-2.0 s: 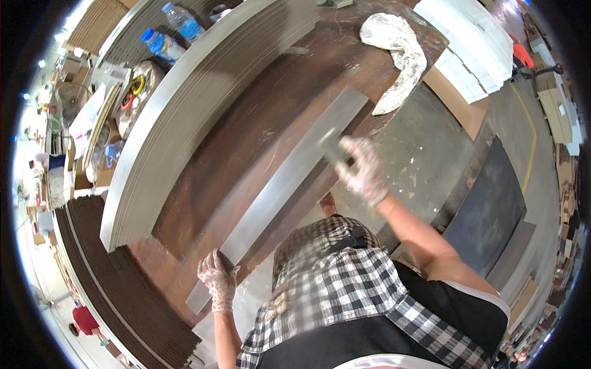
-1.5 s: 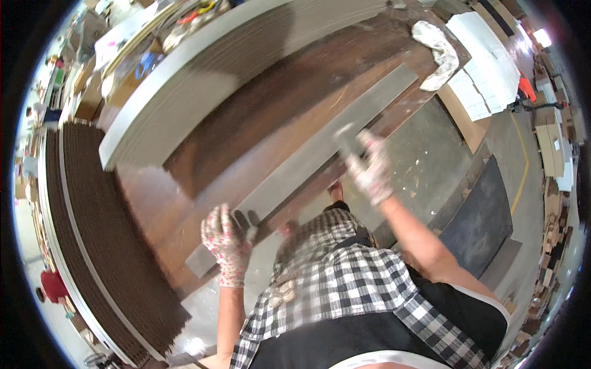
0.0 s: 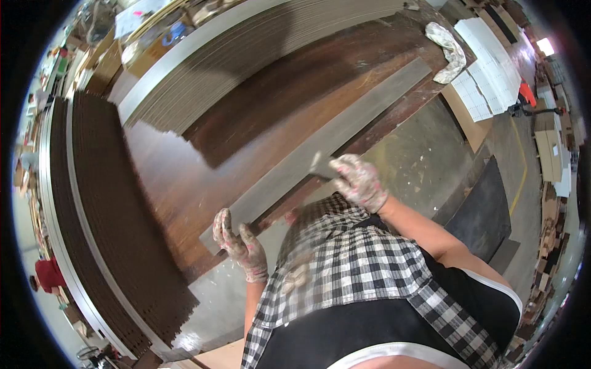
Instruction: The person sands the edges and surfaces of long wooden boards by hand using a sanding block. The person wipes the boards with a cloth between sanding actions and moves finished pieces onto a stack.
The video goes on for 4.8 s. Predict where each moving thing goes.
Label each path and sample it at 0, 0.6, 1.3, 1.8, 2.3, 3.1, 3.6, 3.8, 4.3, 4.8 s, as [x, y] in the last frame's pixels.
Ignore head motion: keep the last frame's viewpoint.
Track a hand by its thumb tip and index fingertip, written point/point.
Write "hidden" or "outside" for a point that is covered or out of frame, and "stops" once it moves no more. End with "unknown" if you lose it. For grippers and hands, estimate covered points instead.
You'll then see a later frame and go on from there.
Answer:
gray sanding block: [324, 166] [431, 51] [357, 114] [367, 114] [388, 96] [301, 157] [445, 61] [437, 40] [287, 222] [252, 240]
long gray wooden board: [317, 148] [308, 172] [308, 172] [331, 191] [338, 183] [329, 178] [339, 178] [331, 199] [350, 166] [353, 173]
stained white cloth: [451, 51] [423, 59] [390, 184] [303, 247] [261, 257] [310, 186] [436, 88] [436, 83] [479, 92] [479, 92]
left hand: [240, 223]/[227, 211] [272, 220]/[262, 205] [365, 185]/[324, 129] [315, 225]/[298, 209] [271, 241]/[253, 232] [282, 213]/[270, 201] [288, 227]/[272, 213] [312, 230]/[295, 206] [365, 171]/[358, 155] [388, 163]/[388, 152]
right hand: [337, 180]/[333, 162] [430, 64]/[446, 52] [397, 122]/[393, 76] [375, 119]/[381, 96] [394, 97]/[398, 81] [311, 170]/[306, 144] [437, 63]/[448, 54] [440, 56]/[446, 41] [307, 215]/[294, 221] [272, 233]/[262, 238]

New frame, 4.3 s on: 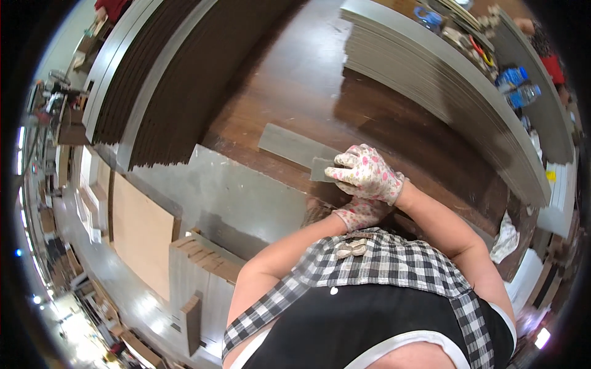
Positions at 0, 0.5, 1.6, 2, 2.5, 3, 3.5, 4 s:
gray sanding block: [324, 170] [283, 151] [440, 266] [412, 175] [412, 152] [489, 206] hidden hidden
long gray wooden board: [390, 189] [386, 196] [370, 128] outside outside stops
stack of long gray boards: [448, 88] [448, 88] [448, 88] [448, 88] [448, 88] [448, 88] [479, 155] [455, 155]
long gray wooden board: [464, 66] [464, 66] [464, 66] [464, 66] [464, 66] [464, 66] [482, 145] [461, 146]
left hand: [391, 204]/[398, 190] [413, 215]/[418, 210] [290, 157]/[296, 113] [207, 23]/[191, 6] [218, 20]/[214, 9] [289, 37]/[294, 36] [265, 65]/[265, 53] [247, 73]/[248, 58]
right hand: [342, 182]/[332, 175] [303, 164]/[292, 159] [460, 279]/[460, 252] [430, 203]/[427, 170] [431, 175]/[424, 141] [487, 216]/[487, 200] [512, 225]/[513, 215] [502, 232]/[503, 221]

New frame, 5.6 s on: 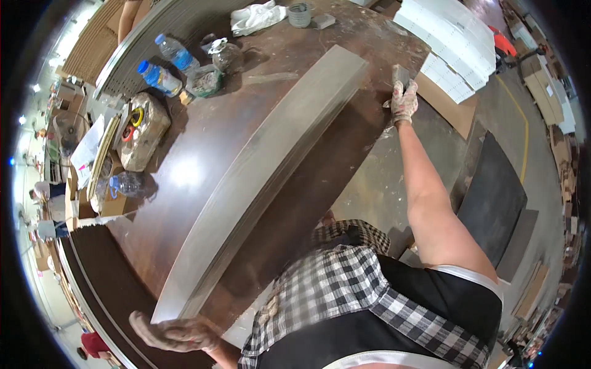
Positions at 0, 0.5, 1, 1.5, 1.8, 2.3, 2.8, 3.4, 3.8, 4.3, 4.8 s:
gray sanding block: [400, 77] [334, 162] [271, 203] [231, 257] [193, 295] [205, 288] [207, 276] [245, 216] [261, 176] [310, 105] [345, 65]
stained white cloth: [392, 105] [347, 233] [300, 256] [302, 240] stops
left hand: [159, 332]/[134, 317] [348, 233]/[338, 194] [293, 280]/[283, 263] [308, 256]/[300, 245] [330, 246]/[324, 233] [337, 247]/[330, 233] [319, 242]/[314, 230] [299, 234]/[296, 228] [276, 246]/[271, 236] [283, 230]/[269, 216] [266, 239]/[235, 214]
right hand: [395, 83]/[410, 79] [366, 173]/[332, 131] [300, 205]/[262, 166] [246, 254]/[219, 248] [211, 295]/[189, 294] [221, 282]/[198, 277] [222, 269]/[202, 262] [253, 215]/[237, 200] [267, 181]/[266, 161] [297, 120]/[314, 110] [355, 80]/[350, 64]

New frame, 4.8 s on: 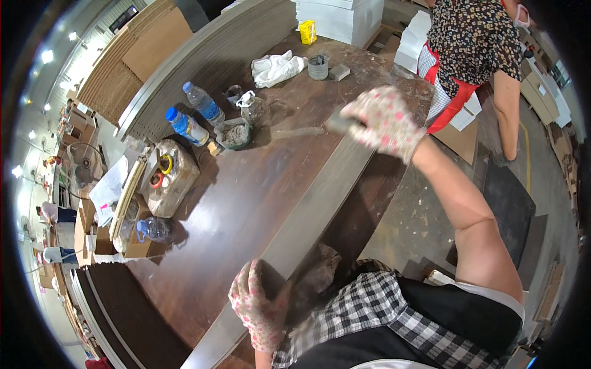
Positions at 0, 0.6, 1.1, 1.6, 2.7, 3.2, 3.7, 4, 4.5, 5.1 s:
gray sanding block: [343, 124] [376, 108] [353, 179] [325, 228] [281, 296] [288, 276] [377, 135] [357, 156] [362, 186] [336, 216]
long gray wooden board: [303, 220] [303, 220] [303, 220] [303, 220] [303, 220] [303, 220] [303, 220] [263, 255] [258, 280] [255, 260]
left hand: [285, 284]/[256, 264] [273, 283]/[242, 263] [267, 279]/[235, 259] [304, 313]/[304, 304] [283, 347]/[276, 342] [254, 341]/[250, 333] [248, 330]/[217, 317] [251, 333]/[219, 315] [261, 340]/[219, 330] [239, 323]/[230, 314]
right hand: [352, 136]/[346, 122] [389, 115]/[381, 100] [363, 188]/[362, 163] [332, 242]/[330, 224] [303, 303]/[286, 297] [309, 284]/[299, 274] [375, 150]/[378, 129] [363, 172]/[362, 151] [379, 203]/[381, 181] [348, 232]/[354, 215]

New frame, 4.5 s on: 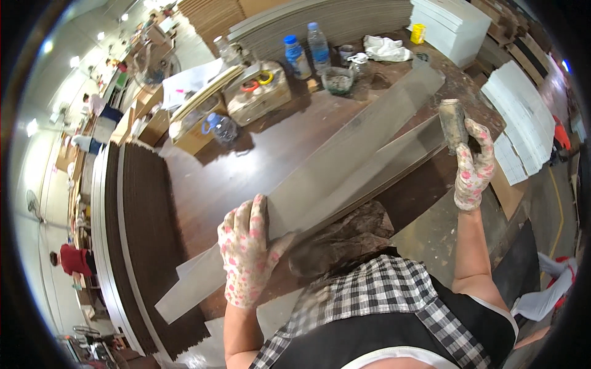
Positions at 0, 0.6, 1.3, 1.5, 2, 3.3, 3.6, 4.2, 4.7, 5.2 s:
gray sanding block: [453, 125] [432, 131] [368, 152] [336, 186] [188, 281] [305, 191] [348, 149] [424, 112] [236, 228] [242, 231]
long gray wooden board: [319, 175] [323, 159] [329, 200] [324, 224] [327, 190] stops
left hand: [288, 236]/[258, 195] [267, 214]/[268, 197] [317, 238]/[317, 215] [318, 262]/[322, 247] [377, 249]/[375, 221] [317, 230]/[318, 221] [309, 218]/[305, 198] [304, 232]/[301, 211] [299, 266]/[297, 257] [319, 262]/[318, 249]
right hand: [458, 146]/[468, 124] [433, 152]/[447, 133] [386, 163]/[375, 142] [356, 191]/[341, 176] [199, 282]/[192, 276] [317, 191]/[314, 180] [356, 153]/[358, 142] [426, 120]/[429, 108] [252, 242]/[248, 230] [262, 237]/[255, 223]

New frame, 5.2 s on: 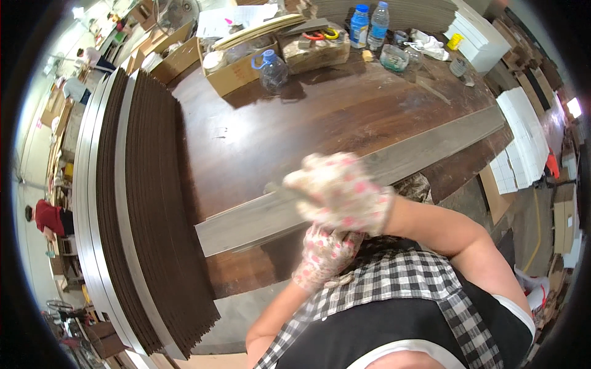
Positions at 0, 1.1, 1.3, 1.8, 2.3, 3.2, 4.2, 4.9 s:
gray sanding block: [284, 192] [390, 128] [402, 115] [414, 122] [477, 116] [340, 209] [309, 189] [367, 118]
long gray wooden board: [369, 170] [369, 170] [369, 170] [369, 170] [369, 170] [363, 174] [310, 177] [297, 181]
left hand: [353, 232]/[355, 218] [331, 200]/[336, 189] [326, 192]/[330, 176] [330, 192]/[321, 155] [319, 194]/[303, 157] [228, 247]/[210, 224] [164, 230]/[168, 214] [159, 236]/[162, 233]
right hand: [308, 200]/[302, 183] [404, 139]/[397, 127] [413, 129]/[409, 115] [426, 128]/[425, 119] [470, 135]/[480, 120] [350, 235]/[347, 213] [323, 208]/[319, 191] [373, 140]/[388, 110]

